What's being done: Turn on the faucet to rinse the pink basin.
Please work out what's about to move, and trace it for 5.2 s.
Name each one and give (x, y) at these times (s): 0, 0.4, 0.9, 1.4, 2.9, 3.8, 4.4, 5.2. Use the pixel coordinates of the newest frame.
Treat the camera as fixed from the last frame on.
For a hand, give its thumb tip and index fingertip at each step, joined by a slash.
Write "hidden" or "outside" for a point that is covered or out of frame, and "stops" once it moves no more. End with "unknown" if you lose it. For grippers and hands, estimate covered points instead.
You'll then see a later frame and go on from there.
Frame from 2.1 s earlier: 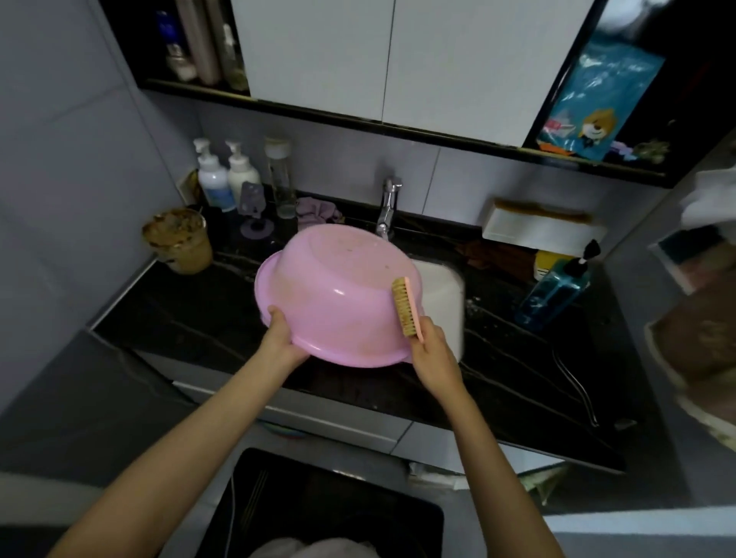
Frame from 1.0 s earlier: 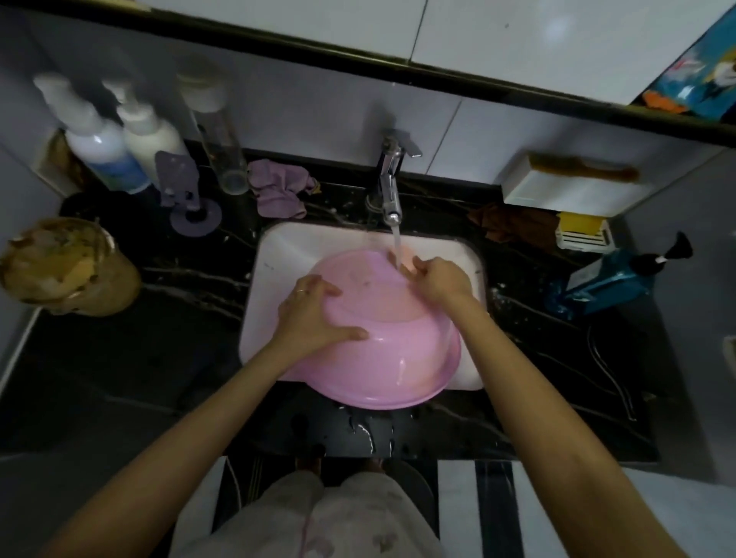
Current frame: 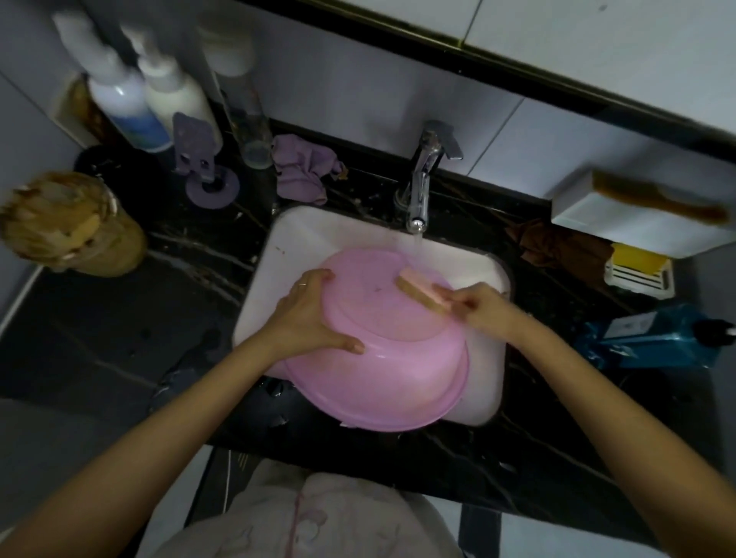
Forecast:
peach scrub brush with handle: (438, 299) (432, 293) (421, 292) (429, 287) (427, 312) (472, 302) (471, 316) (473, 320)
left hand: (366, 351)/(334, 270) (364, 351)/(335, 268) (367, 352)/(335, 268) (368, 352)/(337, 269) (384, 361)/(346, 280) (443, 305)/(454, 285) (425, 289)/(436, 276) (379, 285)/(375, 256)
right hand: (449, 308)/(437, 310) (443, 302)/(427, 295) (422, 294)/(415, 289) (419, 283)/(420, 289) (439, 322)/(422, 307) (462, 315)/(490, 299) (462, 317)/(465, 321) (473, 331)/(483, 333)

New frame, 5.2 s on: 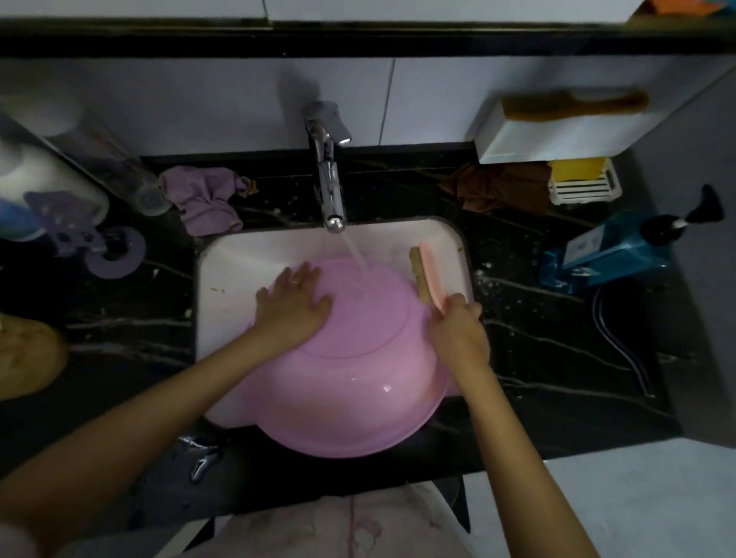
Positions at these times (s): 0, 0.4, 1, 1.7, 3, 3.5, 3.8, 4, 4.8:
pink plastic basin: (345, 357) (346, 356) (409, 339) (421, 337) (410, 334) (427, 347) (420, 336) (413, 338) (423, 339)
peach scrub brush with handle: (435, 295) (460, 334) (510, 266) (420, 266) (422, 271) (437, 278) (411, 271) (418, 272) (412, 271)
left hand: (329, 293)/(316, 263) (304, 291)/(272, 283) (345, 300)/(309, 286) (345, 266)/(348, 252) (319, 293)/(326, 277) (328, 316)/(343, 289) (341, 268)/(352, 257) (350, 264)/(358, 247) (329, 286)/(346, 279)
right hand: (438, 307)/(450, 303) (446, 344)/(452, 337) (505, 281)/(511, 283) (443, 281)/(433, 249) (424, 295)/(430, 243) (438, 300)/(448, 249) (422, 274)/(405, 236) (426, 278)/(413, 244) (417, 281)/(417, 245)

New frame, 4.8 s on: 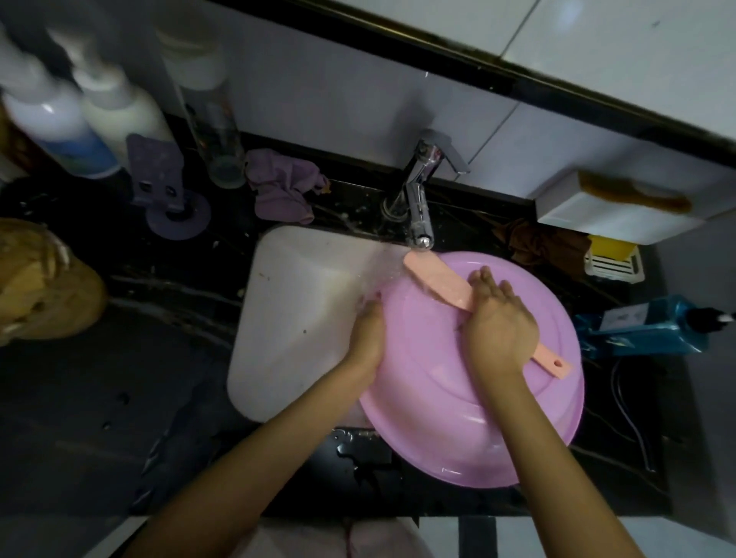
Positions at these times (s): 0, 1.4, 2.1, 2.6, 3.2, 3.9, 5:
peach scrub brush with handle: (470, 301) (489, 307) (480, 305) (481, 306) (493, 305) (479, 303) (496, 304)
left hand: (385, 298)/(397, 295) (380, 291)/(391, 279) (391, 299)/(387, 291) (353, 321)/(358, 314) (373, 310)/(382, 305) (410, 274)/(420, 277) (366, 321)/(385, 314)
right hand: (476, 312)/(479, 279) (499, 324)/(491, 283) (486, 327)/(487, 289) (490, 315)/(492, 280) (507, 317)/(498, 274) (485, 314)/(494, 279) (511, 305)/(509, 271)

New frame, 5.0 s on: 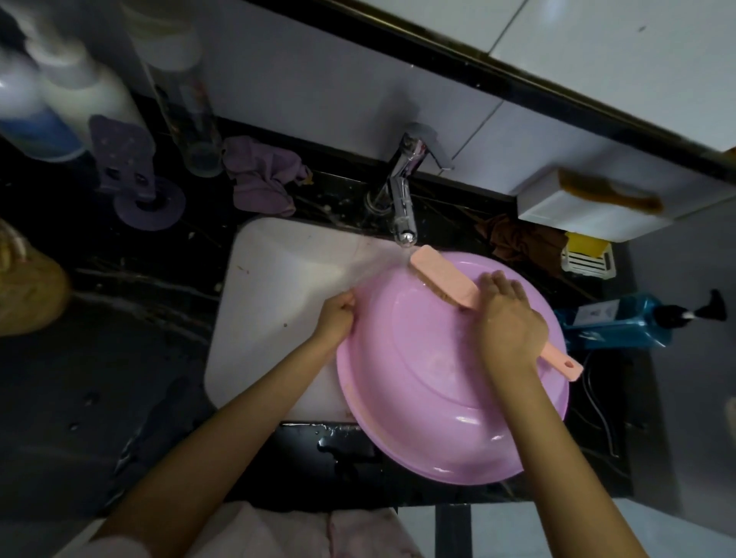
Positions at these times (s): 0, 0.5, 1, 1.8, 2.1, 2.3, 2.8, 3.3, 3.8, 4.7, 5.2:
peach scrub brush with handle: (477, 300) (468, 303) (463, 302) (475, 310) (478, 304) (470, 303) (468, 303) (469, 305) (461, 302) (478, 311) (451, 292)
left hand: (349, 316)/(367, 309) (387, 270)/(393, 260) (395, 271)/(402, 257) (342, 323)/(356, 298) (367, 294)/(383, 287) (376, 283)/(379, 280) (387, 278)/(388, 279) (381, 302)/(380, 282) (341, 326)/(350, 315) (400, 266)/(404, 263) (381, 290)/(393, 279)
right hand: (491, 302)/(490, 268) (485, 314)/(481, 274) (481, 306)/(481, 270) (495, 316)/(497, 278) (494, 311)/(484, 268) (483, 305)/(477, 268) (485, 305)/(482, 267) (487, 313)/(486, 274) (480, 301)/(483, 267) (491, 324)/(485, 284) (471, 286)/(470, 253)

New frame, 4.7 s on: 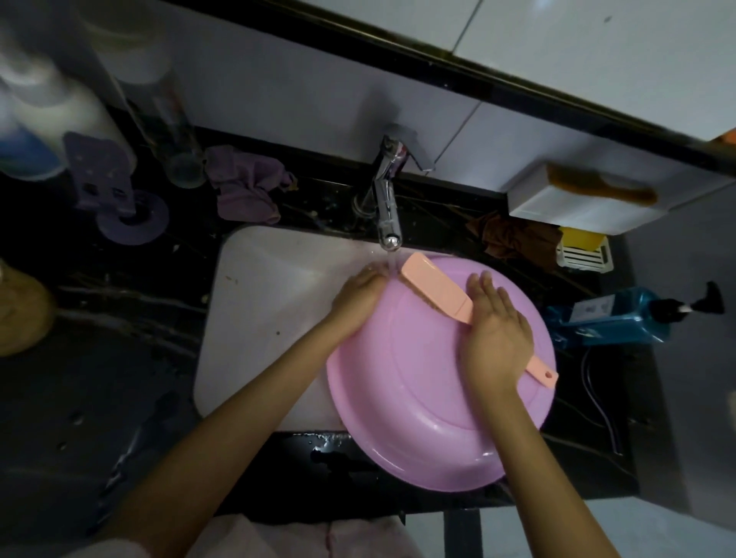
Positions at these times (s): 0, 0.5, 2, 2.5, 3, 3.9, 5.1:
pink plastic basin: (442, 373) (448, 371) (475, 378) (479, 380) (474, 378) (446, 370) (448, 378)
peach scrub brush with handle: (468, 312) (440, 293) (460, 296) (452, 293) (459, 297) (451, 294) (467, 300)
left hand: (387, 269)/(393, 265) (370, 294)/(382, 282) (365, 321)/(382, 317) (387, 301)/(401, 310) (369, 316)/(380, 308) (386, 273)/(400, 278) (348, 321)/(363, 321)
right hand: (482, 325)/(474, 284) (459, 287)/(458, 253) (476, 290)/(470, 254) (471, 285)/(466, 249) (479, 291)/(472, 253) (469, 295)/(470, 252) (489, 301)/(492, 262)

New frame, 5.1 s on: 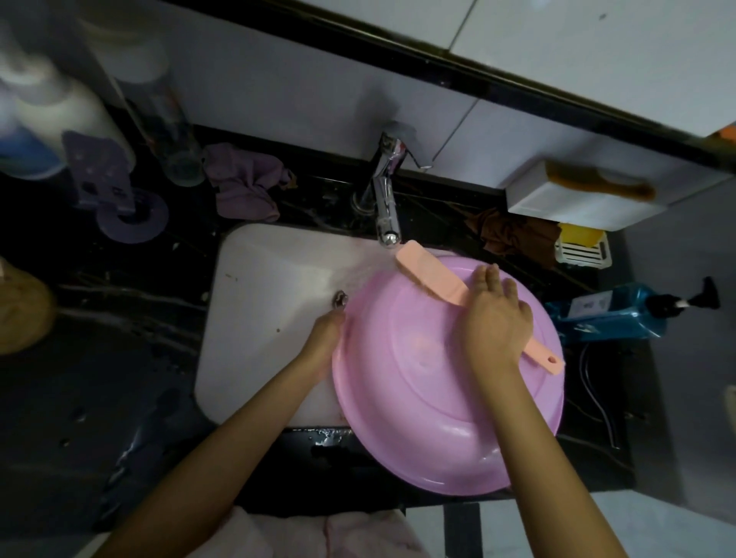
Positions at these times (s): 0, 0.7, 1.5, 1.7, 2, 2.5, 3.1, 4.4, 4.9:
peach scrub brush with handle: (466, 297) (464, 291) (457, 287) (457, 287) (455, 283) (464, 291) (468, 305) (451, 292) (452, 294)
left hand: (348, 318)/(363, 317) (406, 263)/(418, 265) (372, 299)/(381, 292) (388, 267)/(390, 272) (354, 322)/(362, 306) (333, 340)/(351, 319) (395, 270)/(397, 261) (373, 276)/(385, 282) (337, 337)/(328, 318)
right hand: (488, 297)/(491, 258) (480, 289)/(479, 248) (476, 287)/(477, 245) (475, 286)/(477, 246) (476, 282)/(476, 245) (485, 294)/(489, 259) (480, 319)/(479, 279) (469, 292)/(467, 256) (468, 294)/(469, 256)

